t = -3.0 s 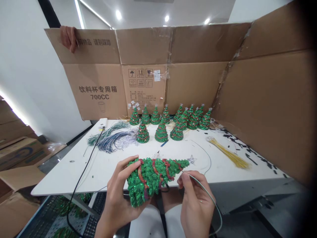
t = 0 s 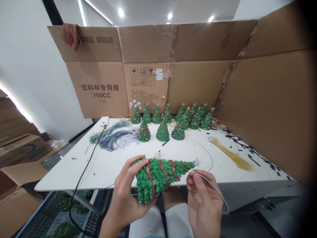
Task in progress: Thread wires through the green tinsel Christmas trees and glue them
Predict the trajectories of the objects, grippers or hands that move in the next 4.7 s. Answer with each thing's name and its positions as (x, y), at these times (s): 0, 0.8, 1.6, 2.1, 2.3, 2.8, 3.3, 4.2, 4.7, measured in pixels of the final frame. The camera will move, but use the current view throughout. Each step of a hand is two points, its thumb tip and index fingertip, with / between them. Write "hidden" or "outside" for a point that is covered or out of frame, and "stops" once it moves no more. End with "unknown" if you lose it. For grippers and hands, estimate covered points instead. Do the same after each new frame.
pair of thin white and green wires: (208, 180) (210, 180) (211, 183) (211, 188) (208, 187) (199, 189) (205, 188) (199, 186) (201, 185)
right hand: (195, 173)/(195, 172) (195, 170)/(196, 170) (195, 170)/(197, 172) (196, 172)/(199, 173) (193, 174)/(196, 175) (184, 173)/(189, 174) (188, 171)/(193, 173) (187, 172)/(187, 173) (188, 171)/(190, 172)

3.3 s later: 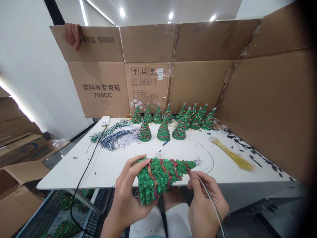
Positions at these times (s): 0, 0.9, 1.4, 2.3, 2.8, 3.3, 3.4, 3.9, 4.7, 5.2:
pair of thin white and green wires: (206, 188) (199, 186) (202, 185) (204, 186) (204, 183) (203, 183) (204, 183) (202, 182) (205, 182) (205, 182)

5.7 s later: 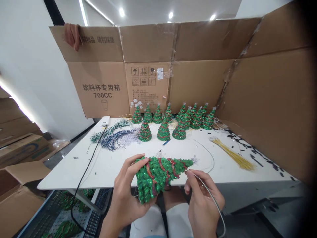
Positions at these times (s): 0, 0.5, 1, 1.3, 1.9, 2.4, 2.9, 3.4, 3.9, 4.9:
green tinsel Christmas tree with red ribbon: (158, 175) (156, 174) (155, 173) (155, 173) (156, 175) (158, 175) (156, 175) (157, 177) (155, 183) (150, 188)
pair of thin white and green wires: (203, 182) (200, 185) (202, 183) (209, 184) (216, 188) (211, 184) (207, 182) (198, 180) (140, 191) (135, 192)
left hand: (152, 186)/(147, 160) (151, 184)/(146, 159) (156, 185)/(146, 157) (158, 190)/(144, 157) (157, 191)/(146, 158) (156, 187)/(148, 159) (152, 185)/(147, 159) (147, 186)/(154, 162) (158, 191)/(143, 157) (162, 194)/(134, 162)
right hand: (187, 171)/(190, 172) (184, 173)/(186, 172) (189, 174)/(189, 171) (191, 171)/(191, 171) (196, 172)/(196, 174) (191, 170)/(192, 172) (188, 169)/(188, 170) (181, 166)/(181, 168) (176, 167)/(173, 168) (164, 172)/(165, 170)

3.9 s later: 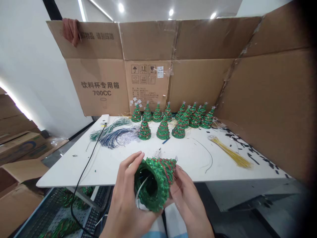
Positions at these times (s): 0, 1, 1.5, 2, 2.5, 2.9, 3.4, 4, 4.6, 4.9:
green tinsel Christmas tree with red ribbon: (155, 180) (150, 185) (147, 184) (139, 175) (141, 176) (140, 177) (141, 174) (143, 177) (147, 182) (146, 181)
pair of thin white and green wires: (141, 188) (136, 189) (133, 188) (179, 172) (182, 171) (184, 173) (184, 173) (182, 172) stops
left hand: (158, 188)/(144, 154) (162, 191)/(136, 159) (160, 188)/(132, 157) (150, 181)/(124, 153) (151, 182)/(124, 153) (151, 183)/(124, 153) (149, 180)/(125, 152) (152, 185)/(126, 153) (160, 190)/(134, 156) (157, 188)/(131, 156)
right hand: (176, 164)/(173, 166) (164, 169)/(165, 168) (168, 168)/(167, 165) (171, 168)/(171, 169) (175, 168)/(175, 169) (172, 168)/(173, 169) (174, 168)/(173, 170) (173, 169)/(171, 173) (172, 169)/(171, 172) unknown

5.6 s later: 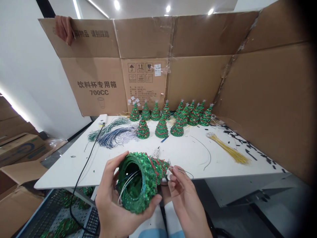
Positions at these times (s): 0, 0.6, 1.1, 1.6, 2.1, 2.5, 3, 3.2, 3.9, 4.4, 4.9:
pair of thin white and green wires: (181, 171) (178, 167) (182, 171) (183, 169) (184, 173) (186, 174) (188, 171) (190, 171) (187, 170) (187, 173) (187, 184)
right hand: (173, 167)/(175, 168) (171, 166)/(173, 167) (170, 167)/(172, 167) (175, 165)/(175, 169) (173, 168)/(174, 167) (169, 171)/(169, 169) (173, 168)/(172, 168) (173, 168)/(173, 168) (172, 168)/(172, 167) (170, 173)/(171, 170) (169, 174)/(171, 174)

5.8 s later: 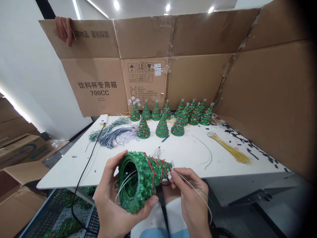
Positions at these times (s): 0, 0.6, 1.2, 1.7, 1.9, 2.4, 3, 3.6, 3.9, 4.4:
green tinsel Christmas tree with red ribbon: (143, 178) (145, 180) (142, 178) (143, 179) (143, 179) (141, 178) (138, 165) (139, 166) (141, 168) (142, 176)
pair of thin white and green wires: (189, 183) (191, 182) (187, 181) (189, 179) (189, 179) (190, 181) (187, 190) (188, 184) (192, 184) (189, 183)
left hand: (153, 186)/(127, 153) (154, 190)/(130, 154) (153, 186)/(126, 153) (155, 187)/(128, 154) (154, 187)/(128, 154) (151, 188)/(125, 154) (134, 165)/(121, 150) (135, 165)/(125, 150) (139, 170)/(123, 150) (153, 185)/(126, 153)

